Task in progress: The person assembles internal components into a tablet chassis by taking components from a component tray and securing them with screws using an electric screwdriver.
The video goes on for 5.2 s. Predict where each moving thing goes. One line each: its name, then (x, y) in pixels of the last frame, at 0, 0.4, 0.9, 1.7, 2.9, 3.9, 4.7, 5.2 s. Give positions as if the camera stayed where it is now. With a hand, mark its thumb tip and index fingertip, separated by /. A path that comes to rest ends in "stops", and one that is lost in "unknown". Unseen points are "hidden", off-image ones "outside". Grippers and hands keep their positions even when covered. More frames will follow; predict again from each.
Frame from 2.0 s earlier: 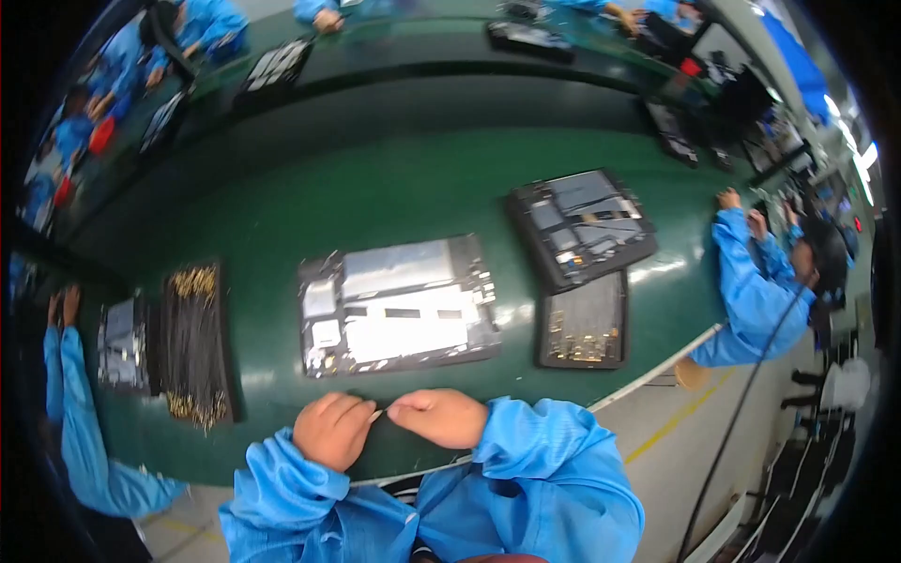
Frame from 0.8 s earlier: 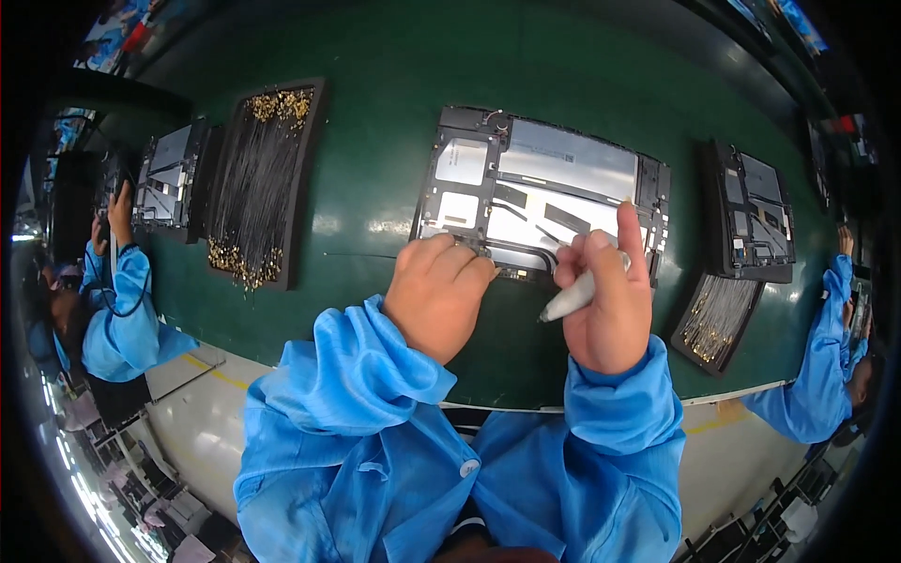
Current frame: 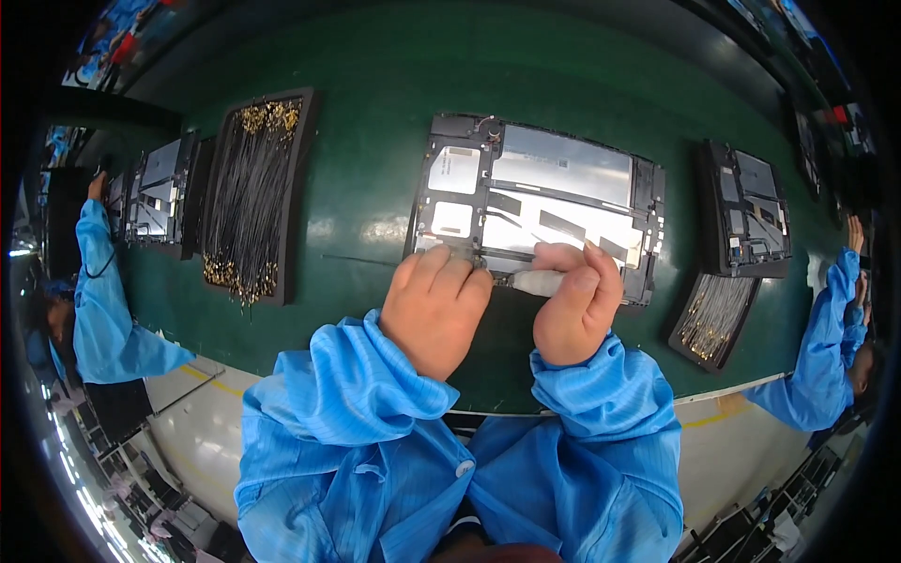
white pen-shaped tool: (542, 283) (543, 281) (542, 275) (539, 266) hidden (545, 261) (530, 274) (529, 244)
thin black cable with gold ends: (380, 262) (380, 261) (382, 257) (379, 258) (388, 252) (381, 260) (387, 262) (400, 267)
left hand: (472, 296)/(480, 273) (474, 295)/(479, 273) (471, 294)/(477, 271) (470, 286)/(479, 264) (478, 292)/(485, 267) (476, 284)/(478, 271) (474, 293)/(482, 271) (441, 282)/(445, 287)
right hand: (574, 276)/(587, 242) (579, 275)/(586, 243) (475, 285)/(483, 264) (583, 231)/(572, 207) (518, 251)/(524, 239) (585, 222)/(567, 202) (551, 245)/(548, 222) (555, 177)/(535, 172)

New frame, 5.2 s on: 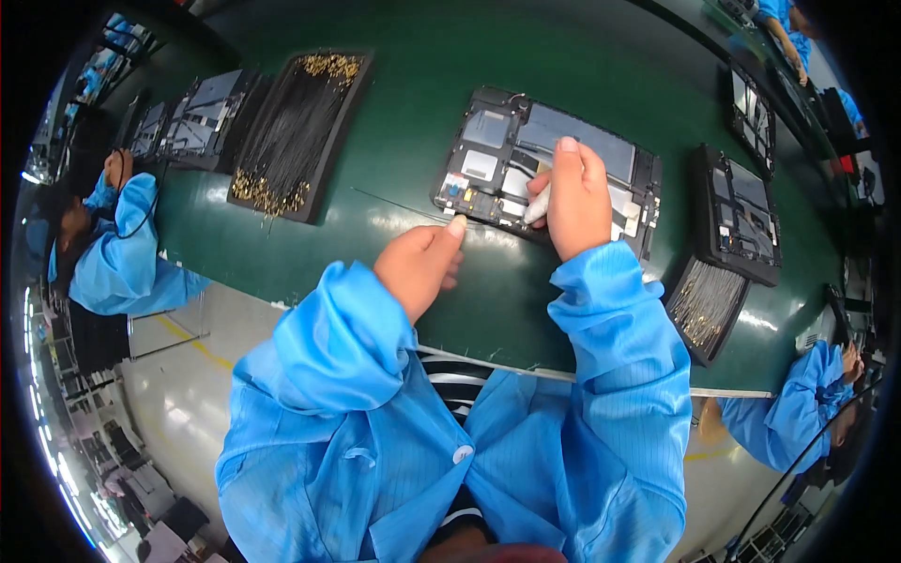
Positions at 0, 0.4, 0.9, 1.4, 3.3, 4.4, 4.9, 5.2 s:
white pen-shaped tool: (539, 205) (543, 222) (546, 247) hidden (637, 288) (616, 273) stops
thin black cable with gold ends: (422, 214) (443, 231) (488, 231) (484, 216) (604, 159) stops
left hand: (459, 227)/(459, 239) (450, 241)/(453, 233) (477, 271)/(475, 257) (436, 231)/(453, 239) (550, 269)/(565, 256) (551, 266)/(565, 256) unknown
right hand: (567, 145)/(549, 150) (574, 169)/(560, 167) (516, 181)/(515, 164) (646, 202)/(630, 201) (668, 271)/(651, 257) (642, 262)/(627, 258) (645, 259)/(629, 254) (650, 257)/(638, 248)

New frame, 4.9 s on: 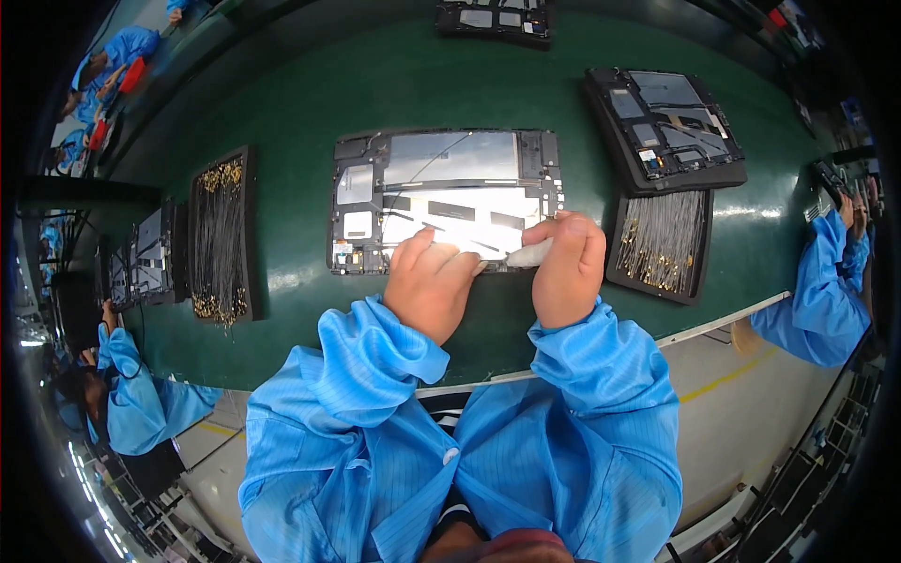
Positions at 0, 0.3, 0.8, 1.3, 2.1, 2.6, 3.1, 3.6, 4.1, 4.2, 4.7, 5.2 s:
tablet chassis on black foam pad: (446, 201) (446, 201) (446, 201) (446, 201) (446, 201) (419, 149) (251, 100) (202, 129) stops
tablet chassis on black foam pad: (493, 17) (493, 17) (493, 17) (493, 17) (493, 17) (493, 17) (493, 17) outside (281, 15) (265, 51) (371, 240) (371, 240)
white pen-shaped tool: (531, 255) (523, 256) (526, 255) (525, 259) (589, 250) (482, 303) (460, 305) (455, 320) (454, 336) (456, 341) (440, 373) (441, 341)
right hand: (557, 228)/(540, 229) (556, 227)/(545, 220) (559, 226)/(546, 221) (556, 228)/(542, 223) (584, 210)/(577, 203) (465, 212)/(442, 240) (438, 240)/(441, 232) (431, 296)/(424, 265) (420, 298)/(412, 286) (416, 311)/(410, 299) (408, 359)/(407, 346) (394, 317)/(394, 310)

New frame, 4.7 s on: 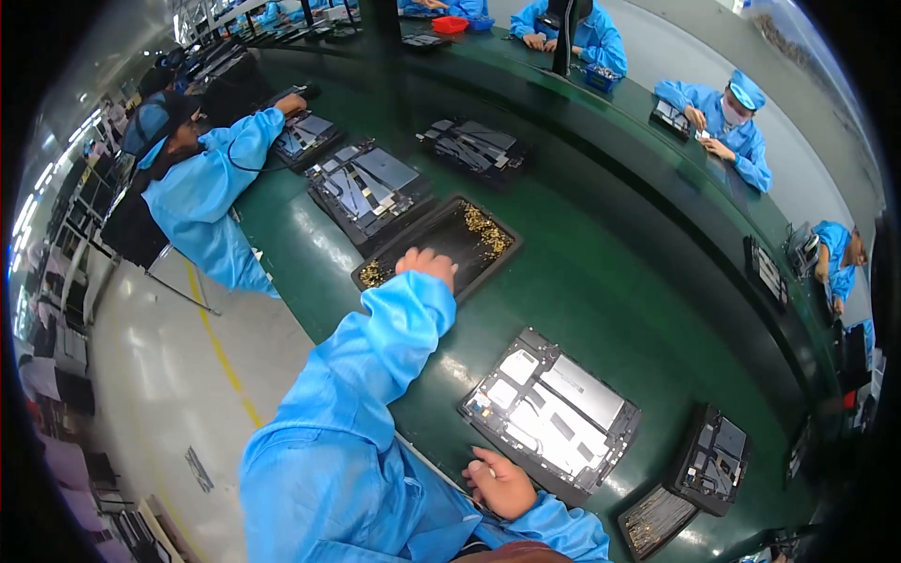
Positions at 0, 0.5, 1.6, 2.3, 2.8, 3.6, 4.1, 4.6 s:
white pen-shaped tool: (480, 490) (507, 475) (521, 492) (551, 433) (550, 433) (546, 421) (545, 425) hidden
thin black cable with gold ends: hidden (486, 272) (506, 446) (448, 373) (448, 377) (446, 377) (482, 429) (482, 405)
left hand: (462, 268)/(454, 266) (478, 283)/(475, 282) (486, 447)/(500, 441) (498, 425)/(508, 418) (499, 425)/(510, 419) (468, 381)/(465, 392) (477, 447)/(477, 439) (477, 405)/(474, 418)
right hand: (475, 466)/(471, 455) (500, 438)/(493, 431) (527, 447)/(514, 454) (577, 434)/(570, 420) (573, 435)/(569, 417) (580, 405)/(570, 393) (578, 404)/(570, 392) (513, 378)/(513, 378)

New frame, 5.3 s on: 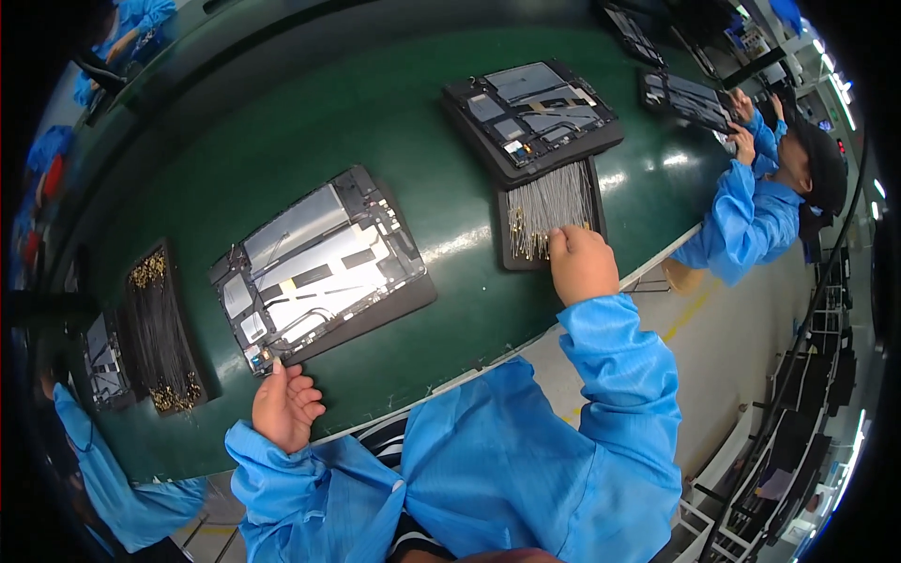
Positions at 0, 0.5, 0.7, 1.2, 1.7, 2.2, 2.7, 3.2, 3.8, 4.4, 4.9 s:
tablet chassis on black foam pad: (321, 272) (321, 272) (321, 272) (321, 272) (321, 272) (321, 272) (321, 272) (321, 272) (259, 275) (164, 114) (164, 114)
white pen-shaped tool: hidden hidden hidden (398, 375) (422, 350) (397, 275) (379, 281) (399, 252) (429, 288) (407, 336) (389, 378)
thin black cable with gold ends: (277, 352) hidden hidden hidden (263, 265) (263, 265) (263, 265) hidden hidden hidden hidden
thin grey cable with gold ends: hidden hidden hidden (348, 364) (362, 335) (367, 300) (364, 294) hidden hidden hidden hidden
left hand: (272, 363)/(296, 370) (337, 367)/(344, 371) (365, 367)/(361, 355) (351, 395)/(342, 379) (349, 351)/(347, 332) (357, 320)/(356, 305) (358, 317)/(358, 301) (306, 300)/(302, 285) (229, 318)/(211, 314) (322, 208)/(325, 218) (504, 98)/(483, 114)
right hand: (556, 231)/(563, 234) (592, 236)/(595, 232) (623, 214)/(614, 215) (362, 352)/(370, 349) (393, 307)/(391, 314) (412, 239)/(401, 228) (390, 256)/(384, 250) (386, 207)/(383, 199) (382, 229)/(389, 252) (379, 340)/(380, 321) (397, 369)/(381, 360)

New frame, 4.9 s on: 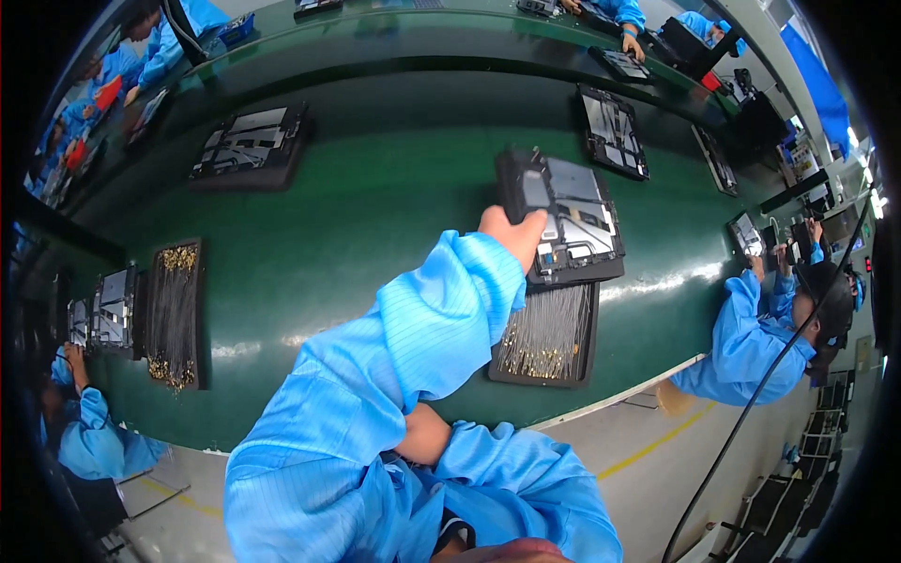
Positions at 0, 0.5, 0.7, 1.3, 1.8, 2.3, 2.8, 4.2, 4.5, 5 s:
tablet chassis on black foam pad: (563, 218) (326, 316) (339, 312) stops
white pen-shaped tool: (366, 428) (340, 455) hidden hidden hidden hidden (348, 372) hidden (320, 344) (314, 355)
thin black cable with gold ends: hidden hidden hidden hidden (238, 379) (294, 419) (235, 402) hidden (231, 391) (231, 380)
left hand: (539, 217)/(518, 223) (240, 323)/(255, 315) (198, 284)/(188, 277) (186, 291)/(183, 292) (234, 380)/(229, 375) (290, 418)/(287, 408) (299, 381)/(294, 371) (300, 373)/(303, 362) (297, 375)/(293, 364) (297, 379)/(295, 369)
right hand: (374, 424)/(363, 412) (325, 458)/(321, 441) (288, 443)/(290, 428) (278, 423)/(284, 412) (264, 381)/(268, 360) (298, 419)/(313, 430) (346, 327)/(344, 316) (305, 341)/(305, 335) (324, 311)/(321, 308) (317, 332)/(319, 322)

